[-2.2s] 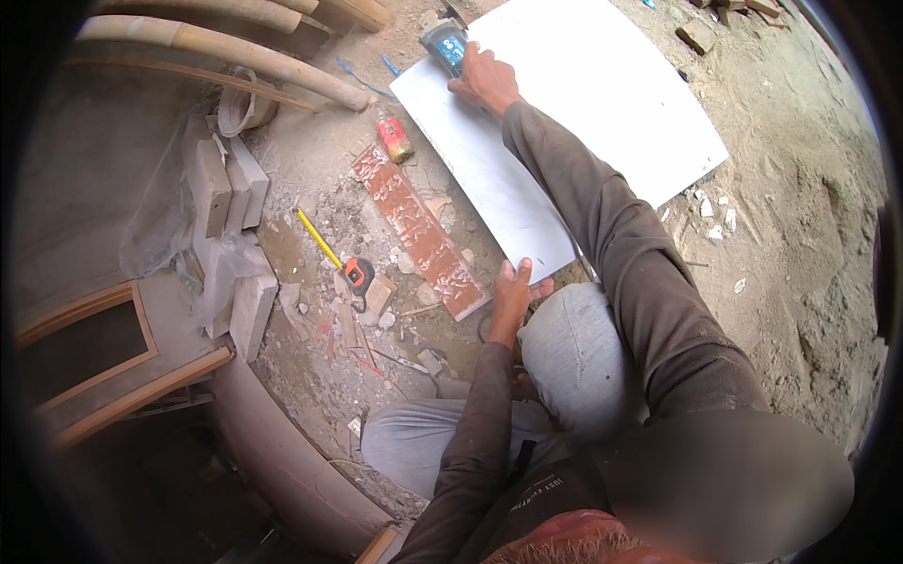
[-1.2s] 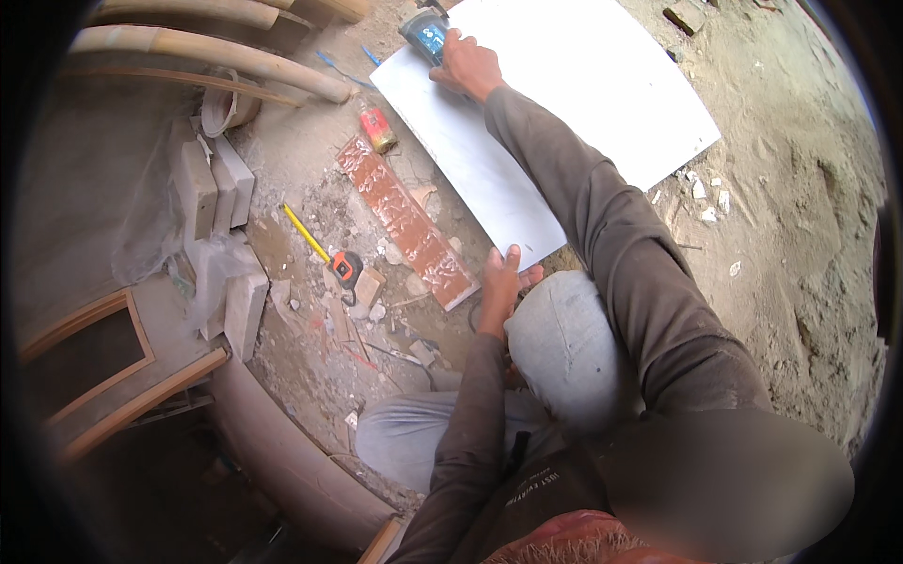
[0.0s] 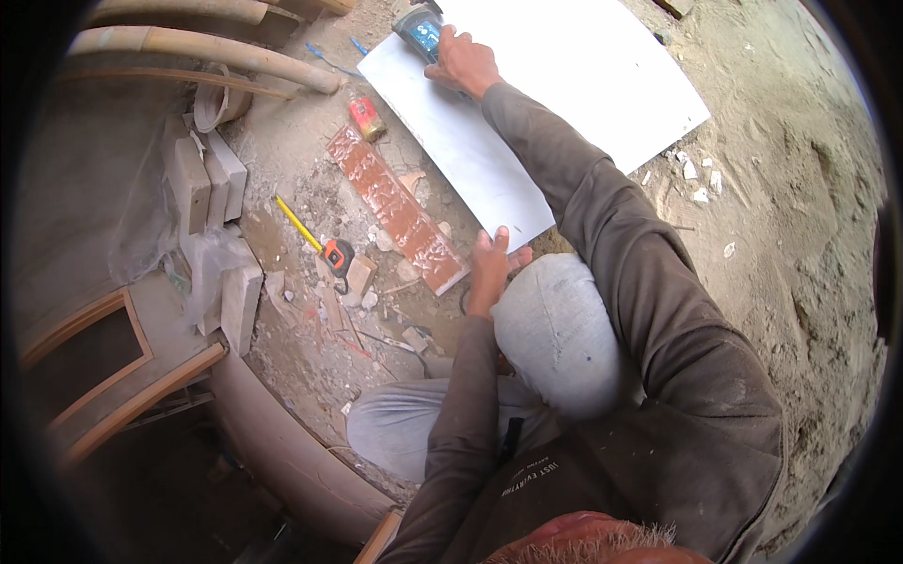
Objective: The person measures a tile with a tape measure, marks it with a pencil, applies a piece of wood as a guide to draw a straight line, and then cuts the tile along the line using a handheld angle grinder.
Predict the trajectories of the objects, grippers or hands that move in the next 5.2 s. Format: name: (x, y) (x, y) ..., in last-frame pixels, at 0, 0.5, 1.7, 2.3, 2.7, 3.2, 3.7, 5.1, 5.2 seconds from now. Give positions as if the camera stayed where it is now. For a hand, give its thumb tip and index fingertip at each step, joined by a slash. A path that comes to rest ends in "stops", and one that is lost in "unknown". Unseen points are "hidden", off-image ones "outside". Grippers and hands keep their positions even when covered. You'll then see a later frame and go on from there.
blue angle grinder: (423, 32) (428, 37) (437, 47) (440, 50) (445, 54) (443, 55) (447, 56) (461, 70) (462, 71)
right hand: (432, 67)/(454, 31) (435, 73)/(458, 33) (444, 90)/(471, 47) (450, 97)/(476, 53) (453, 98)/(478, 58) (452, 101)/(477, 58) (458, 104)/(483, 60) (472, 116)/(495, 75) (474, 117)/(496, 76)

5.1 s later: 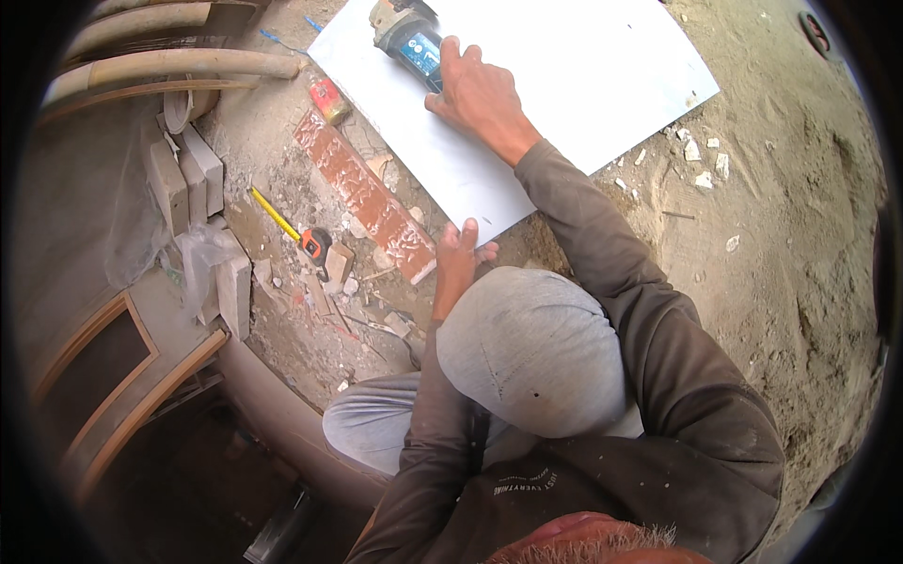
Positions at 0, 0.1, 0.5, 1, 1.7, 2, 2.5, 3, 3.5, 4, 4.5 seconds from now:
blue angle grinder: (415, 44) (416, 45) (421, 50) (428, 56) (435, 64) (438, 66) (446, 73) (453, 79) (460, 87) (468, 97) (477, 107)

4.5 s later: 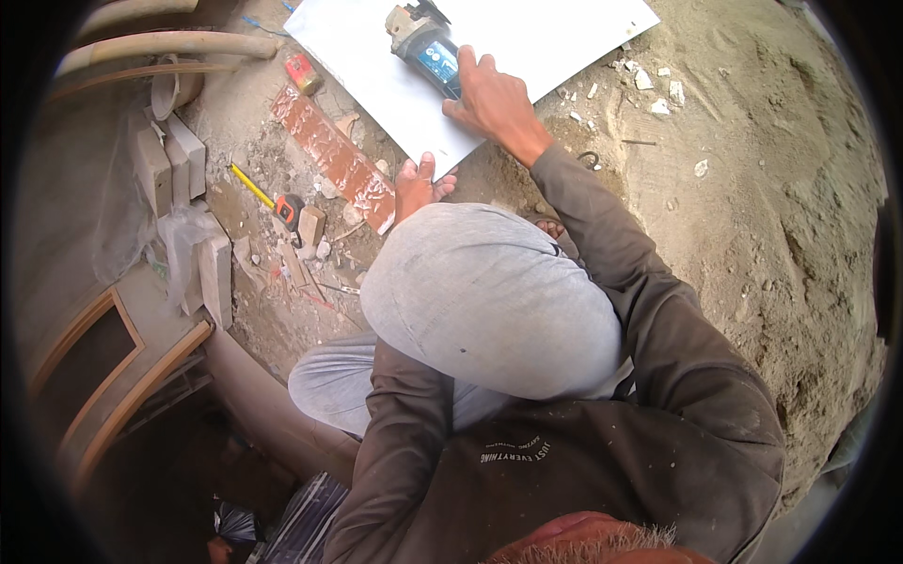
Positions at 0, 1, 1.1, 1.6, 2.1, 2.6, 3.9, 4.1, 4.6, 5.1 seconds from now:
blue angle grinder: (429, 52) (448, 71) (450, 73) (456, 78) (464, 85) (469, 92) (488, 109) (494, 114) (504, 124) (517, 139)
right hand: (447, 98)/(468, 57) (468, 120)/(489, 75) (470, 123)/(491, 77) (477, 127)/(496, 79) (482, 139)/(504, 90) (487, 146)/(508, 97) (504, 169)/(528, 122) (510, 170)/(530, 124) (519, 179)/(541, 129) (531, 196)/(554, 142)

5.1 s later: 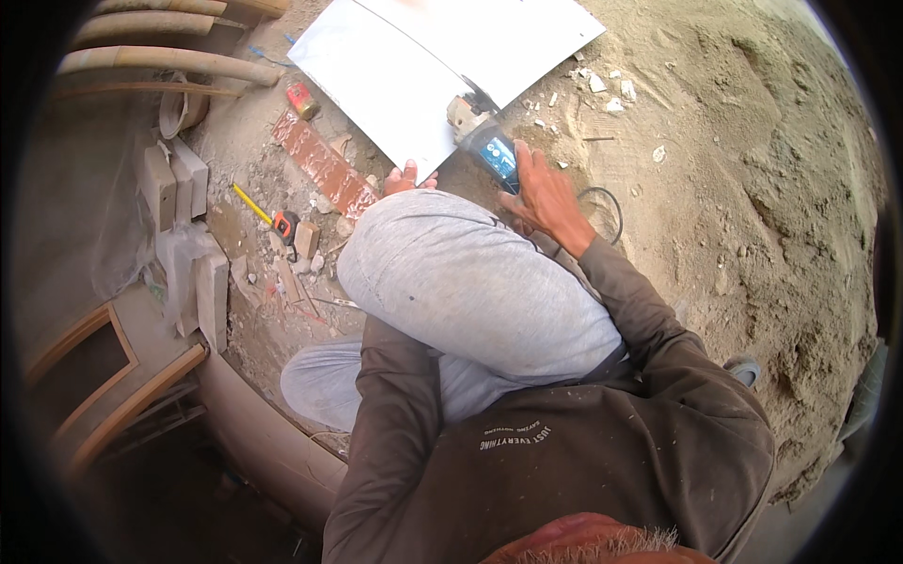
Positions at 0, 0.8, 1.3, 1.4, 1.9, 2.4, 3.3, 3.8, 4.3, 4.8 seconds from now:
blue angle grinder: (488, 144) (499, 155) (487, 139) (479, 133) (383, 40) (338, 10) (332, 8) (330, 11) (333, 16) (333, 18)
right hand: (504, 194)/(520, 144) (516, 206)/(531, 156) (506, 186)/(519, 139) (496, 181)/(511, 133) (405, 81)/(419, 41) (347, 39)/(361, 11) (340, 34)/(356, 9) (340, 36)/(355, 11) (343, 38)/(358, 14) (344, 41)/(359, 18)

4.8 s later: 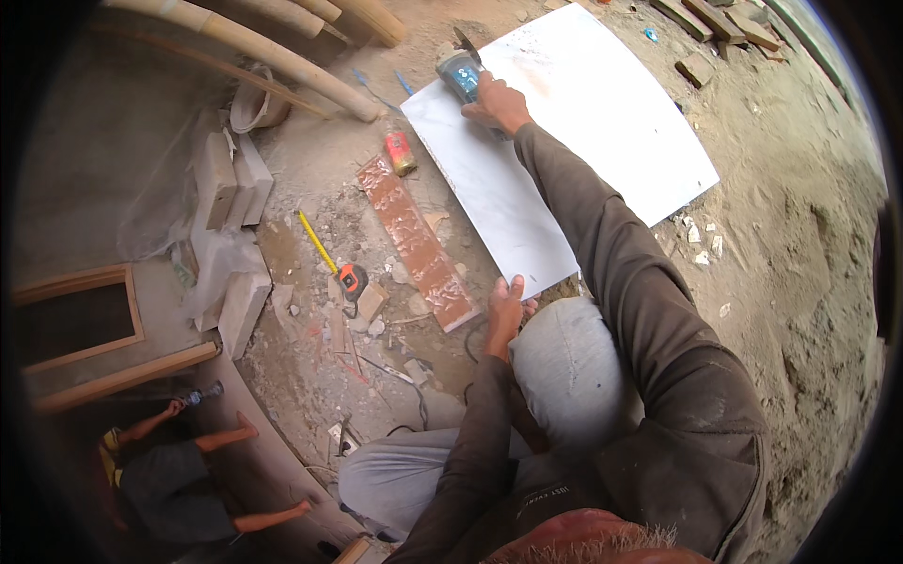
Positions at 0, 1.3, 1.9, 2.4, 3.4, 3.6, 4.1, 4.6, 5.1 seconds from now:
blue angle grinder: (463, 78) (470, 84) (476, 91) (481, 96) (490, 109) (492, 110) (497, 118) (503, 124) (507, 132)
right hand: (469, 109)/(488, 86) (476, 119)/(496, 95) (481, 126)/(502, 100) (486, 132)/(508, 104) (496, 152)/(520, 116) (498, 156)/(522, 119) (503, 162)/(528, 125) (508, 171)/(534, 133) (515, 178)/(539, 143)

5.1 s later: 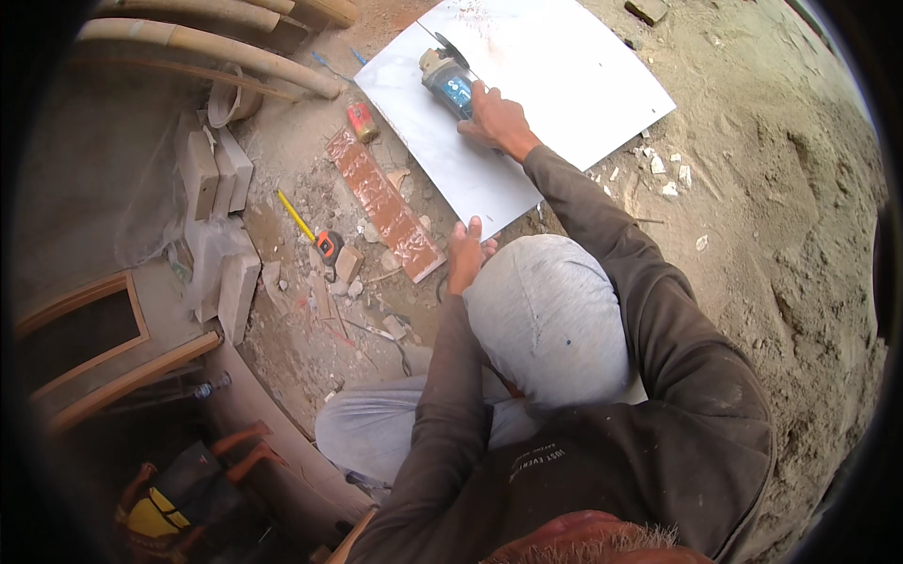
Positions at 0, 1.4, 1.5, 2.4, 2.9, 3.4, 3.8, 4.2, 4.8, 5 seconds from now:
blue angle grinder: (450, 86) (463, 98) (464, 99) (472, 109) (478, 111) (473, 114) (487, 122) (488, 124) (492, 130) (494, 133)
right hand: (463, 127)/(483, 92) (476, 140)/(494, 104) (477, 141)/(495, 105) (485, 151)/(503, 114) (489, 156)/(508, 118) (489, 158)/(510, 120) (496, 164)/(518, 130) (499, 169)/(521, 132) (501, 176)/(524, 140) (503, 180)/(526, 143)

